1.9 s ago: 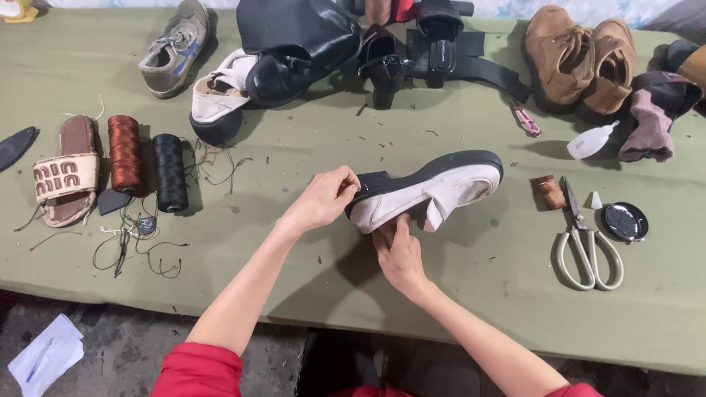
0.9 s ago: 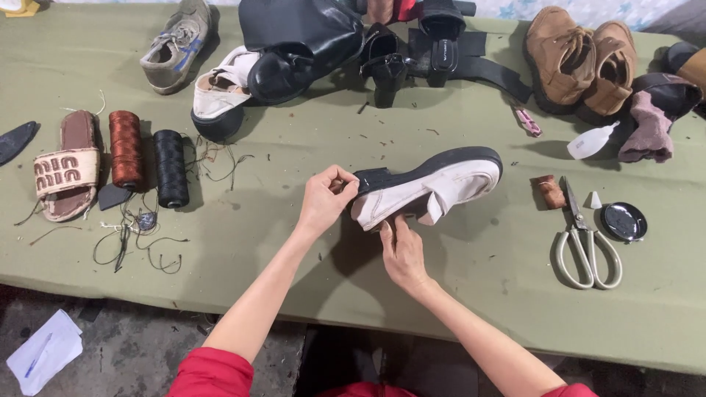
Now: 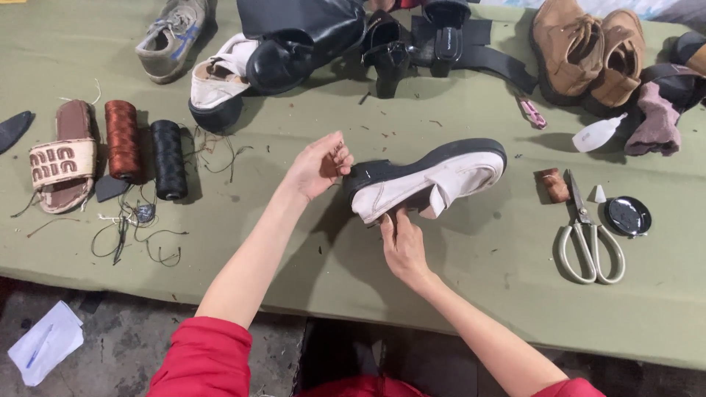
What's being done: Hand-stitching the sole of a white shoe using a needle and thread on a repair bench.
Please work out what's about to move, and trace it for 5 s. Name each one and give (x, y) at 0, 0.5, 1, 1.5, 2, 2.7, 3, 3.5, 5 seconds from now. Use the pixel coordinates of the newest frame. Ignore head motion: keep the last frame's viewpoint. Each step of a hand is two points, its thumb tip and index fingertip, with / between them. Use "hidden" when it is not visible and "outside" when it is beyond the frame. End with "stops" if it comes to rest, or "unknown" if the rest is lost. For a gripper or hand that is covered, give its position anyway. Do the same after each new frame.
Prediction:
white loafer with black sole: (428, 182) (429, 179) (429, 178) (427, 167) (430, 173) (432, 181) (432, 182) (431, 178) (428, 127)
wooden-handled stitching awl: (393, 218) (393, 218) (394, 215) (387, 195) (388, 200) (389, 213) (390, 215) (389, 214) (383, 162)
dark stitching thread: (351, 170) (364, 172) (398, 177) (431, 183) stops
left hand: (339, 134)/(342, 148) (360, 171)/(363, 170) (382, 225)/(364, 168) (374, 174)/(363, 151) (373, 172)/(366, 155) (380, 188)/(359, 153) (383, 191)/(355, 158) (377, 182)/(355, 160) (364, 125)/(353, 122)
right hand: (389, 220)/(390, 221) (387, 220)/(392, 219) (389, 219)/(393, 213) (382, 201)/(387, 185) (385, 208)/(390, 195) (387, 222)/(390, 205) (390, 228)/(392, 209) (389, 223)/(390, 206) (384, 164)/(382, 164)

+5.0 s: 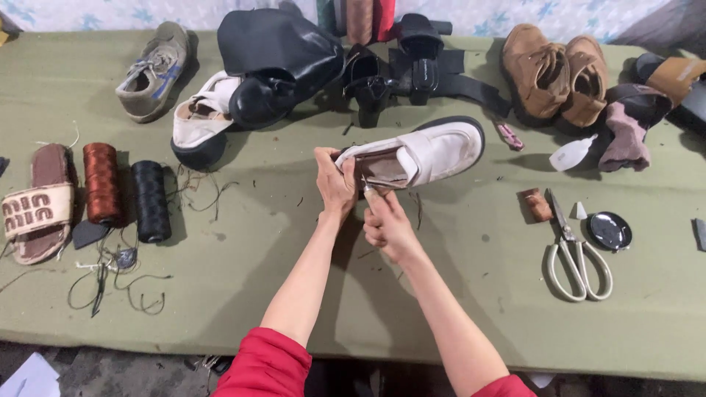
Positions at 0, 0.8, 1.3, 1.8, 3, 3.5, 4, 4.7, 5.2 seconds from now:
white loafer with black sole: (411, 156) (410, 152) (414, 163) (414, 164) (414, 168) (408, 162) (407, 165) (404, 169) (413, 180)
wooden-handled stitching awl: (370, 193) (371, 187) (374, 189) (375, 191) (372, 193) (394, 220) (408, 214) (440, 235) (440, 235)
dark stitching thread: (418, 207) (418, 207) (418, 207) (418, 207) (418, 207) (418, 207) (418, 207) (362, 184) hidden
left hand: (348, 157)/(337, 154) (350, 151)/(338, 150) (356, 151)/(344, 150) (357, 153)/(344, 151) (355, 162)/(344, 152) (355, 155)/(343, 147) (354, 159)/(344, 150) (348, 188)/(337, 168) (339, 181)/(343, 163)
right hand: (371, 195)/(369, 195) (371, 199)/(375, 187) (382, 191)/(387, 208) (384, 195)/(372, 187) (378, 192)/(364, 201) (397, 228)/(400, 238) (412, 223)/(414, 215) (371, 180)/(368, 171) (386, 209)/(377, 174)

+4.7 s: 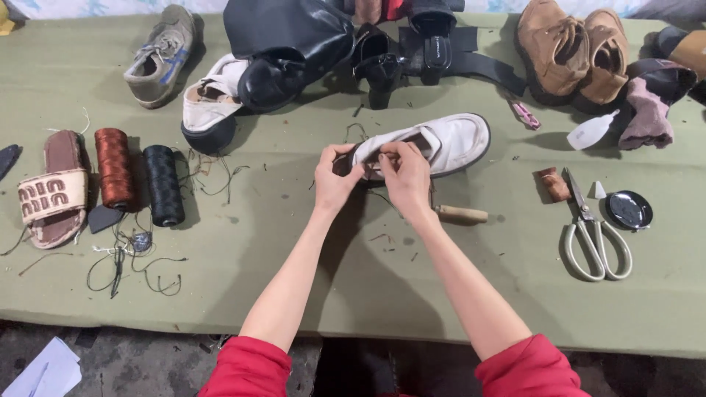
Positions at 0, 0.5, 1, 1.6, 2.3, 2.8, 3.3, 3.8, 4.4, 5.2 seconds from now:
white loafer with black sole: (419, 148) (430, 158) (429, 157) (431, 157) stops
left hand: (362, 168)/(350, 148) (355, 159)/(358, 141) (379, 177)/(365, 149) (363, 149)/(360, 152) (364, 154)/(360, 154) (366, 156)/(360, 155) (365, 158)/(360, 156) (365, 156)/(361, 156) (368, 160)/(361, 157) (367, 163)/(362, 160)
right hand: (386, 159)/(383, 150) (402, 188)/(393, 152) (397, 176)/(399, 142) (384, 162)/(385, 155) (378, 162)/(385, 161) (391, 172)/(395, 163) (383, 165)/(390, 166) (388, 169)/(387, 169) (385, 174)/(395, 166) (392, 177)/(393, 177)

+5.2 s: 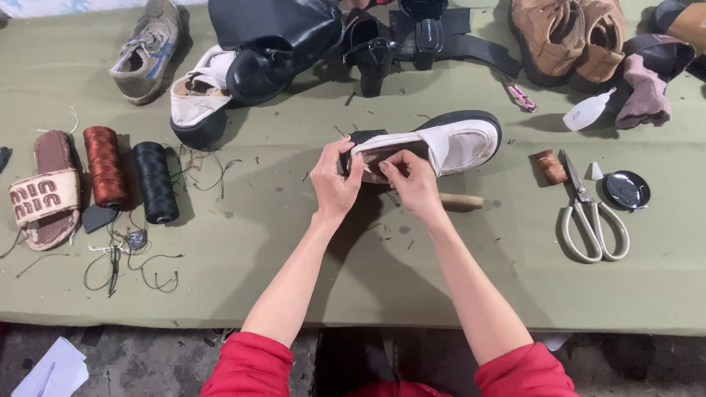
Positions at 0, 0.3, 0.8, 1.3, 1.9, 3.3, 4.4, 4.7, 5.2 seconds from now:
white loafer with black sole: (425, 147) (426, 148) (424, 153) (430, 198) (428, 188) (424, 178) stops
dark stitching thread: (376, 163) (379, 170) (381, 188) (364, 169) (358, 163) (328, 195) (368, 213) (368, 189) (319, 176)
left hand: (357, 152)/(351, 149) (357, 153)/(352, 151) (367, 174)/(348, 144) (353, 164)/(364, 163) (363, 166)/(358, 167) (317, 190)/(321, 196) (360, 180)/(362, 183) (369, 182)/(364, 191) (289, 177)/(306, 185)
right hand: (384, 166)/(385, 166) (389, 169)/(387, 171) (391, 205)/(391, 202) (403, 157)/(396, 140) (400, 148)/(391, 137) (391, 135)/(391, 140) stops

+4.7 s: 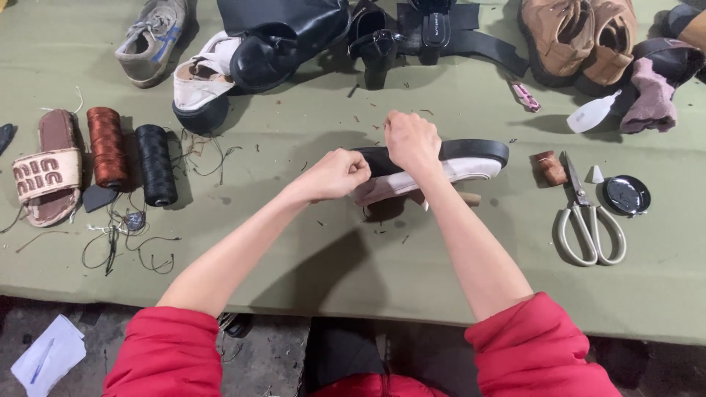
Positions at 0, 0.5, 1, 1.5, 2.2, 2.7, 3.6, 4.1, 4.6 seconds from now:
white loafer with black sole: (426, 171) (423, 168) (424, 169) (428, 168) (427, 166) (426, 165) (425, 168) (427, 166) (425, 151)
wooden-handled stitching awl: (470, 198) (470, 198) (470, 198) (470, 198) (470, 198) (470, 198) (470, 198) (449, 196) (437, 227)
dark stitching thread: (365, 179) (316, 163) (322, 175) (301, 168) (351, 164) (354, 170) (319, 164) stops
left hand: (368, 173)/(362, 182) (287, 164)/(304, 173) (320, 162)/(327, 154) (366, 169)/(359, 165) (353, 168)/(358, 161) (349, 172)/(358, 169) (362, 194)/(362, 166) (363, 189)/(361, 164) (368, 165)/(360, 146)
right hand: (390, 125)/(393, 134) (391, 124)/(394, 131) (391, 125)/(392, 129) (391, 125)/(394, 130) (391, 122)/(394, 128) (391, 121)/(394, 127) (435, 94)/(423, 85) (452, 215)/(461, 199) (446, 236)/(443, 231)

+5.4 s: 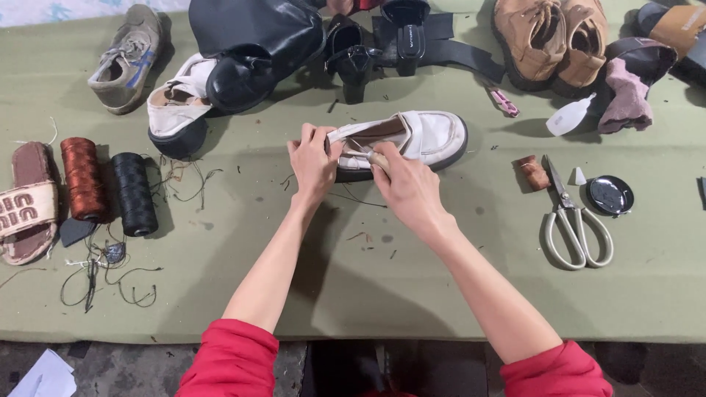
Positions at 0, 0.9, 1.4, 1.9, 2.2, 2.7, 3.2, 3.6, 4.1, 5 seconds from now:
white loafer with black sole: (396, 143) (398, 146) (398, 149) (399, 150) (399, 149) (401, 149) (401, 152) (399, 148) (400, 156) (403, 156)
wooden-handled stitching awl: (378, 160) (379, 172) (346, 174) (356, 195) (341, 202) (344, 199) (394, 214) (366, 189) (370, 179) (360, 175)
left hand: (341, 145)/(335, 136) (341, 148)/(337, 138) (338, 152)/(334, 137) (337, 154)/(332, 139) (338, 161)/(333, 145) (339, 164)/(334, 147) (337, 160)/(334, 147) (340, 154)/(335, 142) stops
right hand: (378, 170)/(378, 155) (384, 182)/(364, 177) (339, 188)/(350, 179) (356, 189)/(360, 191) (353, 171)/(353, 175) (354, 171)/(358, 172) (404, 212)/(401, 177) (371, 186)/(365, 177) (381, 181)/(374, 165) (368, 178)/(366, 162)

